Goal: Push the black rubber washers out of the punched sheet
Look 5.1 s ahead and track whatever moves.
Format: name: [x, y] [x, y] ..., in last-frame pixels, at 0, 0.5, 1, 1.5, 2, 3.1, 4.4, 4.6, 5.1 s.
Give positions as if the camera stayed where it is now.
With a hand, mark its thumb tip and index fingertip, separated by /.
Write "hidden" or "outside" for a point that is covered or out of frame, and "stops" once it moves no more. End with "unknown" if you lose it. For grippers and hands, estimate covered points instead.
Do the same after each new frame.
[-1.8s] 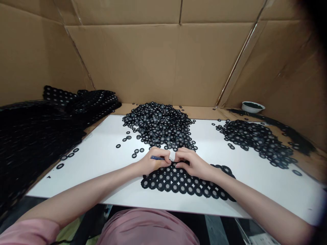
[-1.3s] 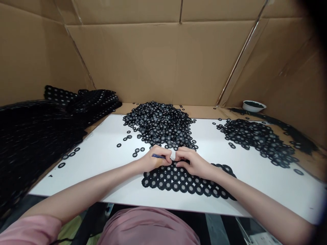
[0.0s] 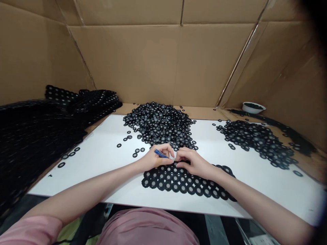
blue pen-like tool: [161, 154] [162, 150] [161, 151] [160, 152] [160, 154] [154, 156] [157, 160] stops
left hand: [175, 161]/[172, 158] [174, 156]/[170, 155] [174, 158]/[169, 158] [173, 161]/[169, 160] [173, 162]/[169, 160] [169, 158]/[165, 162] [173, 167]/[168, 168] stops
right hand: [177, 164]/[179, 165] [177, 164]/[180, 165] [177, 164]/[180, 165] [177, 164]/[180, 165] [176, 169]/[177, 163] [176, 169]/[174, 160] [177, 170]/[172, 159] [177, 170]/[172, 160] [178, 171]/[174, 156]

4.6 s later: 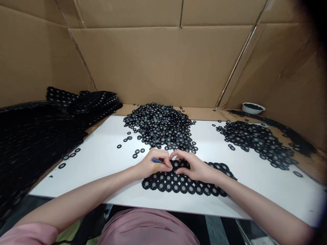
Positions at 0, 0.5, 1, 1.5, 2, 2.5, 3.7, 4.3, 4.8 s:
right hand: [177, 170]/[171, 161] [177, 172]/[173, 157] [178, 173]/[174, 159] [176, 181]/[170, 158] [178, 172]/[171, 158] [179, 172]/[171, 158] [177, 180]/[170, 154] stops

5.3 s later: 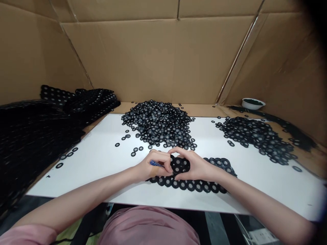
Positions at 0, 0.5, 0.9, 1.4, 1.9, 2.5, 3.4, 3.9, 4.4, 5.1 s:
blue pen-like tool: [156, 164] [158, 165] [160, 167] [158, 165] [157, 165] [155, 163] [157, 168] [158, 168] [158, 167] [152, 155]
left hand: [174, 175]/[168, 176] [175, 177]/[169, 178] [176, 178]/[170, 180] [175, 172]/[171, 174] [176, 171]/[172, 173] [173, 174]/[168, 174] [174, 179]/[168, 182] [176, 180]/[170, 182] [177, 182]/[171, 181] [168, 163]/[164, 162]
right hand: [177, 179]/[167, 153] [177, 178]/[167, 154] [177, 179]/[168, 156] [176, 186]/[167, 153] [177, 181]/[167, 148] [177, 183]/[167, 149] [177, 185]/[165, 150] [177, 185]/[165, 151] [179, 186]/[166, 151] [176, 162]/[169, 151]

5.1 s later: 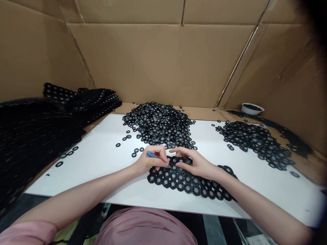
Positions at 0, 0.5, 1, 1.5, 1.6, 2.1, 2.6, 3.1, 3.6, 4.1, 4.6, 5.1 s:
blue pen-like tool: [153, 156] [154, 154] [154, 154] [154, 153] [154, 153] [155, 154] [141, 139] [152, 154] [154, 154] [154, 152] [153, 155] [154, 159]
left hand: [169, 165]/[165, 164] [169, 159]/[165, 162] [169, 160]/[165, 162] [168, 161]/[164, 162] [167, 162]/[164, 162] [167, 162]/[165, 162] [158, 147]/[154, 146] [167, 162]/[165, 163] [168, 165]/[164, 164] [166, 164]/[163, 162] [167, 167]/[163, 166] [169, 170]/[164, 172]

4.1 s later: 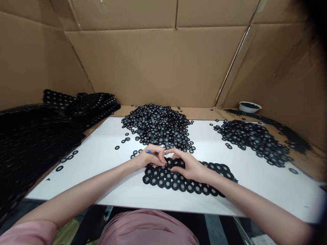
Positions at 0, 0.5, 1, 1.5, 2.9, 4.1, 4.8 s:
blue pen-like tool: [152, 154] [152, 157] [152, 160] [155, 162] [155, 156] [153, 160] [154, 160]
left hand: [165, 165]/[161, 163] [165, 167]/[162, 168] [167, 170]/[162, 173] [168, 169]/[164, 172] [168, 167]/[165, 166] [166, 170]/[165, 168] [168, 173]/[164, 173]
right hand: [173, 168]/[165, 154] [174, 169]/[166, 155] [172, 170]/[165, 155] [172, 168]/[166, 154] [174, 169]/[167, 153] [172, 179]/[165, 149] [173, 179]/[164, 150]

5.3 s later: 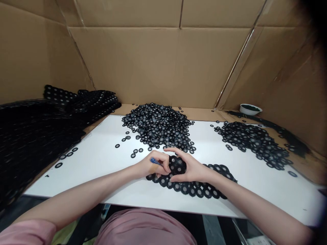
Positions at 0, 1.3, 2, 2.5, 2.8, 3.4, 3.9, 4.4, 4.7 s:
blue pen-like tool: [156, 162] [155, 164] [153, 161] [148, 154] [150, 155] [151, 155] stops
left hand: [170, 174]/[166, 174] [171, 177]/[166, 179] [167, 175]/[165, 173] [164, 164]/[161, 163] [165, 162]/[162, 163] [165, 163]/[163, 165] [165, 163]/[162, 164] [166, 163]/[164, 163] [166, 162]/[163, 160]
right hand: [172, 183]/[165, 150] [173, 184]/[166, 150] [177, 188]/[167, 153] [173, 166]/[169, 161] [172, 165]/[171, 164] [171, 164]/[175, 167] [171, 164]/[175, 167] [170, 166]/[174, 166] [169, 173]/[172, 166]

